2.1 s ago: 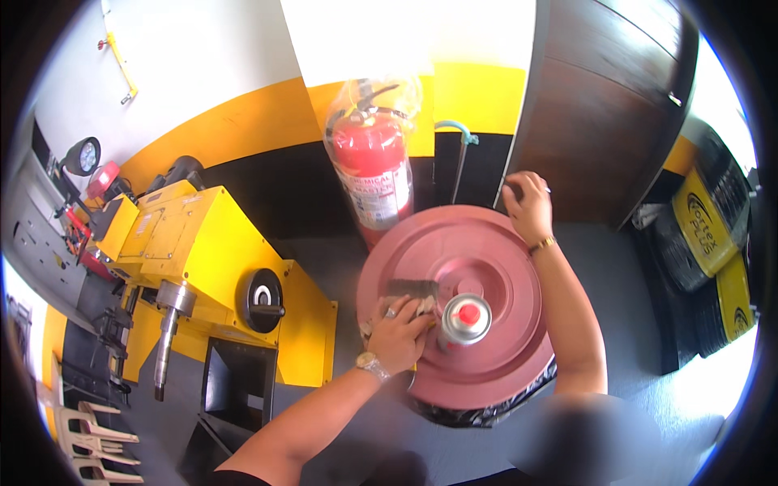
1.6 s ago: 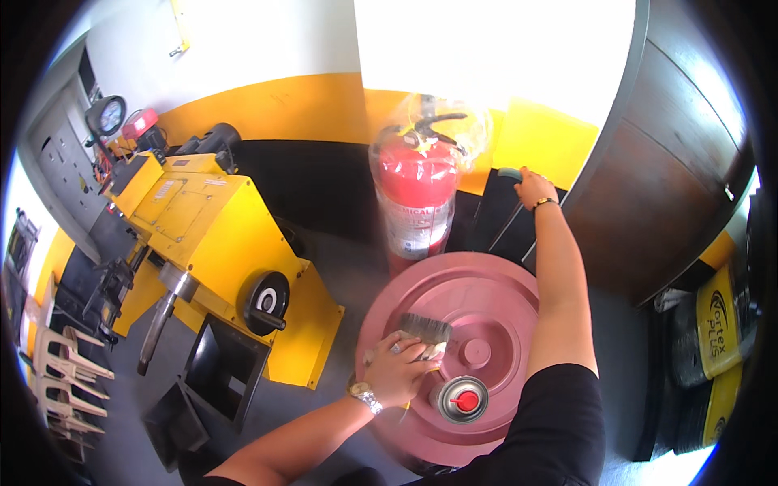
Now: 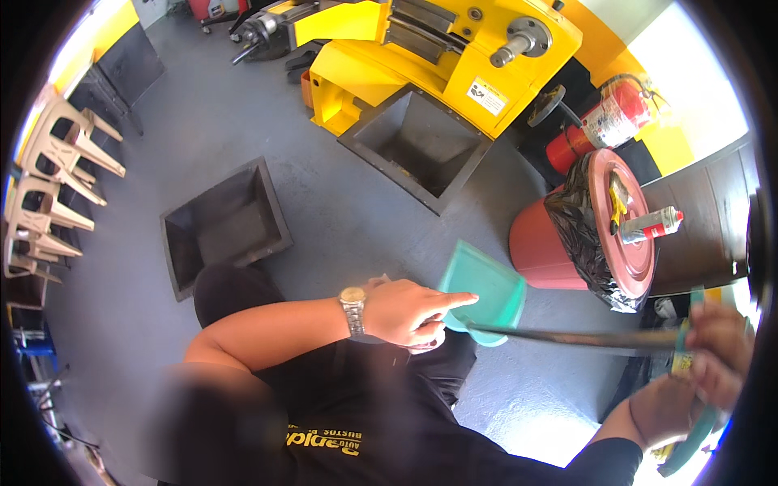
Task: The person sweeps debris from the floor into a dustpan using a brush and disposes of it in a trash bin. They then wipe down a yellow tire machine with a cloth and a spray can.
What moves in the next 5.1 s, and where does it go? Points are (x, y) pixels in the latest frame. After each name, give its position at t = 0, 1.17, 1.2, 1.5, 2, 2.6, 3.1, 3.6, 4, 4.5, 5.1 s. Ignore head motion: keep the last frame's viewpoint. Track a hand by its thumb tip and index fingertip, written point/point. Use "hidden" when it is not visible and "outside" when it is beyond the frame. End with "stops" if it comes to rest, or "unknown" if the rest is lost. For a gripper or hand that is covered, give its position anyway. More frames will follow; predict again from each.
yellow-handled paintbrush: (619, 199) (638, 199) (636, 195) (623, 214) (447, 250) (419, 215) (422, 196) (424, 183) (426, 173) (407, 167) (387, 189)
pink cloth rag: (419, 345) (363, 201) (359, 197) (348, 189) (363, 166) (362, 261) (374, 251) (382, 258) (380, 257) (375, 258) (372, 258)
teal long-handled dustpan: (484, 294) (391, 227) (384, 224) (355, 220) (341, 205) (359, 195) (369, 194) (375, 200) (379, 199) (375, 200) (373, 202)
left hand: (439, 326)/(474, 299) (371, 158)/(357, 154) (378, 154)/(363, 151) (370, 144)/(362, 137) (392, 127)/(388, 119) (368, 225)/(349, 222) (370, 216)/(362, 217) (377, 224)/(373, 226) stops
right hand: (690, 376)/(698, 348) (611, 211)/(616, 209) (619, 209)/(623, 207) (611, 241)/(614, 230) (471, 267)/(471, 263) (431, 230)/(437, 226) (426, 207)/(433, 200) (438, 189)/(449, 188) (429, 178)/(442, 187) (413, 182)/(422, 176) (402, 190)/(409, 189)

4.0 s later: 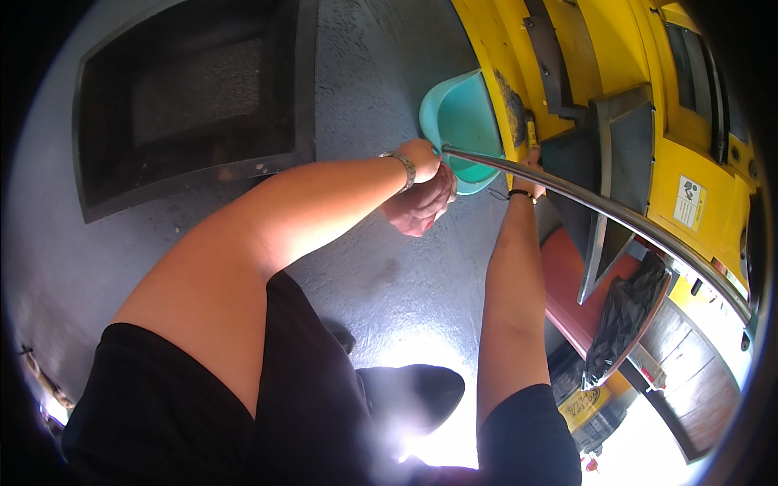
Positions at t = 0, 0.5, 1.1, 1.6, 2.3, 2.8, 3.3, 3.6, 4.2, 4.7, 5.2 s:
yellow-handled paintbrush: (531, 134) (532, 123) (487, 129) (511, 84) (524, 120) (517, 142) (489, 233) (474, 260) (486, 296) (503, 327) (506, 378)
pink cloth rag: (419, 204) (412, 202) (409, 201) (410, 202) (409, 202) (409, 203) (394, 145) (486, 140) (267, 188) (279, 174) (479, 326)
teal long-handled dustpan: (462, 129) (457, 128) (453, 129) (459, 132) (461, 133) (459, 130) (496, 119) (558, 150) (477, 179) (471, 213) (508, 345)
left hand: (438, 157)/(432, 154) (436, 159)/(428, 153) (438, 161)/(429, 160) (438, 165)/(430, 161) (441, 169)/(430, 163) (443, 169)/(429, 164) (509, 206)/(514, 153) (571, 206)/(575, 180) (307, 94)/(306, 94) (315, 90)/(320, 93) (537, 279)/(526, 269)
right hand: (532, 143)/(529, 155) (523, 144)/(532, 141) (505, 144)/(508, 144) (501, 99)/(511, 97) (525, 131)/(526, 133) (520, 157)/(517, 163) (472, 264)/(480, 255) (464, 292)/(471, 283) (468, 323)/(477, 321) (492, 351)/(498, 350) (496, 390)/(495, 390)

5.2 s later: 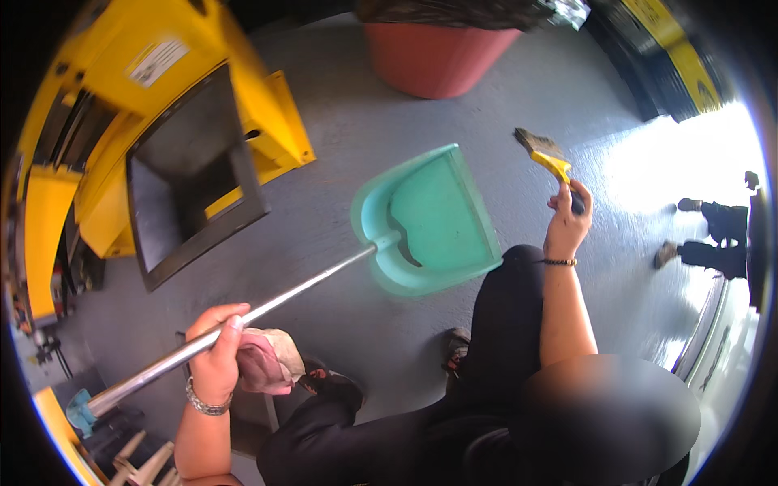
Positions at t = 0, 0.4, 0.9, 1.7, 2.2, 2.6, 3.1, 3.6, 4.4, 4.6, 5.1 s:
yellow-handled paintbrush: (551, 163) (542, 163) (410, 192) (344, 138) (368, 149) (361, 205) (427, 179) (331, 282) (401, 248) (409, 247) (477, 237)
pink cloth rag: (269, 361) (264, 408) (237, 418) (253, 408) (256, 400) (264, 380) (302, 353) (391, 217) (462, 132) (475, 126) (365, 337)
teal long-handled dustpan: (423, 221) (398, 152) (346, 81) (311, 68) (313, 70) (332, 74) (387, 91) (451, 144) (475, 148) (475, 149) (468, 143)
left hand: (231, 321)/(239, 314) (166, 350)/(191, 321) (112, 379)/(133, 336) (116, 396)/(132, 336) (115, 386)/(138, 327) (130, 361)/(163, 311) (189, 310)/(224, 277) (383, 130)/(382, 141) (504, 79)/(477, 76) (505, 73)/(484, 66) (362, 303)/(358, 271)
right hand: (563, 185)/(568, 182) (554, 167)/(555, 172) (409, 195)/(421, 201) (339, 143)/(346, 137) (364, 171)/(372, 167) (353, 223)/(362, 218) (402, 189)/(413, 192) (354, 297)/(351, 285) (395, 275)/(397, 264) (402, 255)/(404, 244) (474, 267)/(474, 253)

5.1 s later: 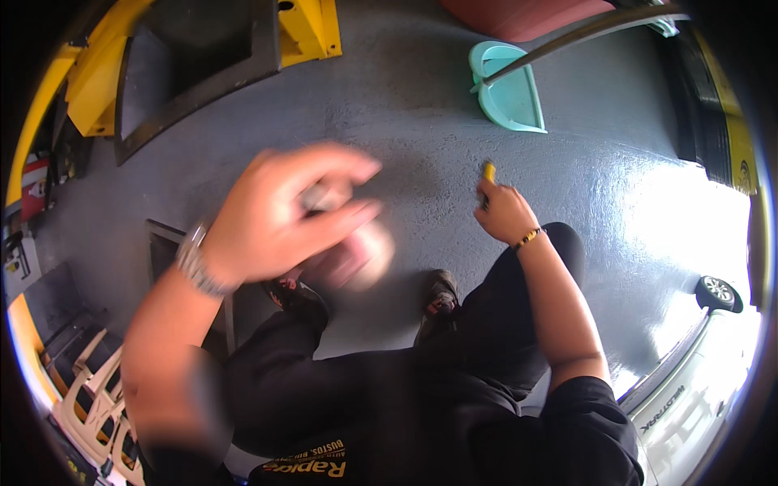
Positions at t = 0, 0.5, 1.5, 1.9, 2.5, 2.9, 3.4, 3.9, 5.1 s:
yellow-handled paintbrush: (489, 177) (351, 237) (344, 256) (290, 205) (273, 173) (259, 194) (216, 217) (269, 140) (227, 116)
pink cloth rag: (350, 249) (266, 312) (288, 261) (305, 282) (312, 277) (313, 275) (314, 280) (313, 262) (323, 272)
left hand: (356, 207)/(360, 168) (245, 277)/(259, 279) (278, 273)/(277, 249) (285, 276)/(288, 258) (291, 268)/(296, 251) (294, 265)/(299, 249) (297, 263)/(301, 251) (297, 257)/(300, 248) (313, 274)/(315, 265)
right hand: (477, 208)/(481, 193) (348, 242)/(363, 237) (335, 254)/(340, 236) (287, 194)/(295, 185) (273, 165)/(273, 160) (262, 179)/(266, 176) (221, 203)/(222, 200) (266, 126)/(271, 123) (225, 106)/(231, 101)

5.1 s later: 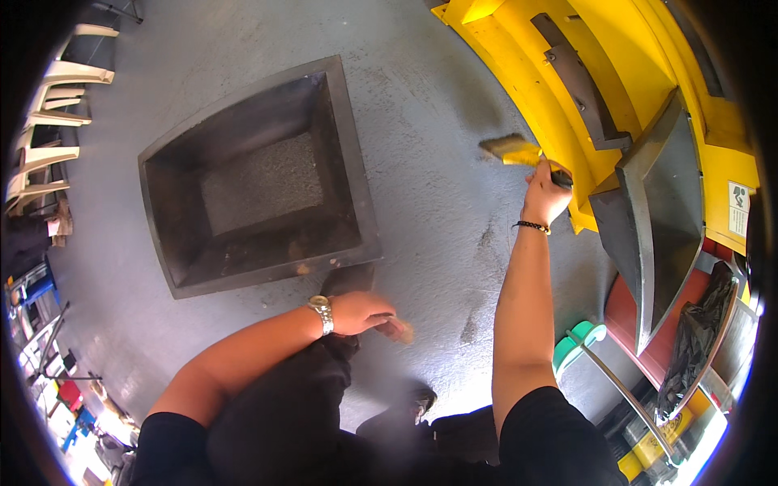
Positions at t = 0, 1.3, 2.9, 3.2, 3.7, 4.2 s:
yellow-handled paintbrush: (520, 153) (456, 146) (446, 52) (491, 104) (517, 243) (567, 249)
right hand: (536, 153)/(538, 157) (472, 158)/(475, 154) (433, 72)/(443, 61) (473, 126)/(485, 112) (513, 275)/(524, 263) (550, 252)/(561, 253)

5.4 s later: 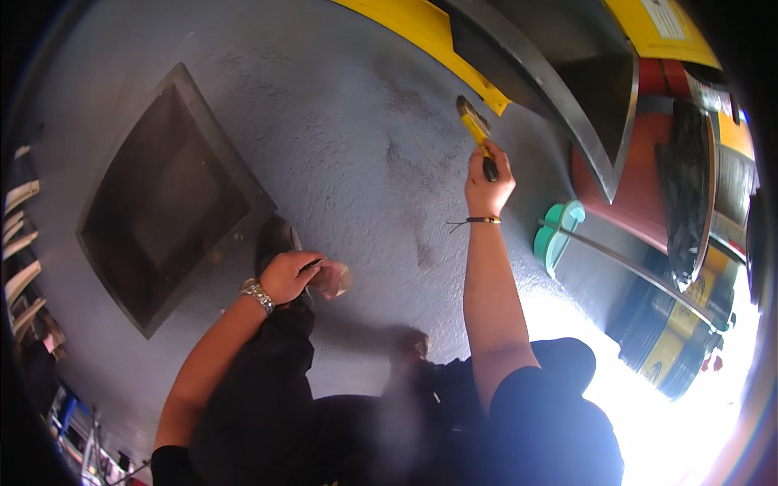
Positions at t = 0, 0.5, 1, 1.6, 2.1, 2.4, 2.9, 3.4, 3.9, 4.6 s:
yellow-handled paintbrush: (475, 129) (404, 61) (447, 106) (465, 117) (491, 124) (457, 144) (461, 304) (444, 274) (446, 300) (460, 301)
pink cloth rag: (331, 278) (331, 278) (333, 278) (330, 280) (330, 277) (331, 277) (327, 291) (339, 254) (333, 246) (333, 246)
left hand: (316, 269)/(321, 261) (317, 267)/(322, 259) (318, 267)/(324, 258) (316, 267)/(321, 259) (315, 265)/(319, 256) (315, 264)/(319, 256) (328, 261)/(332, 252) (333, 233)/(331, 226) (402, 146)/(405, 141) (412, 155)/(410, 153)
right hand: (473, 150)/(482, 141) (403, 85)/(411, 71) (443, 120)/(456, 115) (462, 134)/(473, 130) (487, 140)/(495, 141) (469, 165)/(476, 161) (471, 301)/(474, 290) (455, 294)/(457, 278) (443, 340)/(445, 319) (449, 358)/(454, 341)

